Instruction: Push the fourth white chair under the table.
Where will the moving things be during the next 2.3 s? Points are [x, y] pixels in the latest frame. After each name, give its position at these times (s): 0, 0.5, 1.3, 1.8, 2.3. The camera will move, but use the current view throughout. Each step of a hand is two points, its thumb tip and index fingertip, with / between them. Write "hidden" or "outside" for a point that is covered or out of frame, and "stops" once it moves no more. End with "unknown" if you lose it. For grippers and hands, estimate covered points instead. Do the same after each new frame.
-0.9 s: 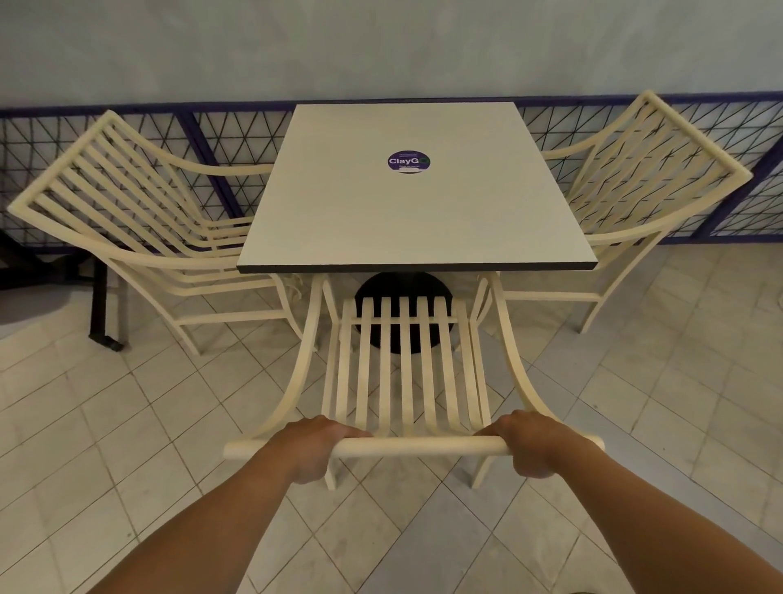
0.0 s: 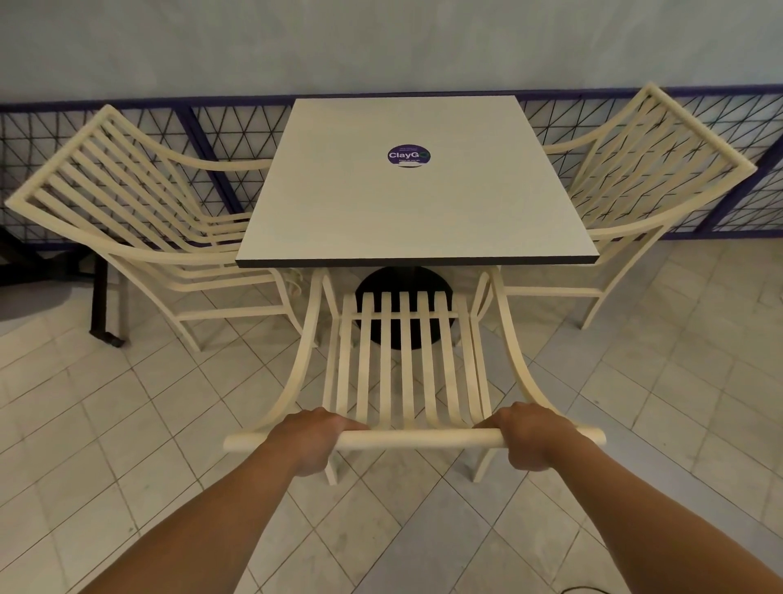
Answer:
left hand: [321, 443]/[372, 418] [321, 444]/[372, 418] [321, 447]/[372, 418] [320, 446]/[370, 421] [369, 492]/[355, 424]
right hand: [512, 450]/[474, 423] [511, 450]/[473, 423] [511, 449]/[474, 422] [511, 449]/[474, 422] [477, 476]/[478, 421]

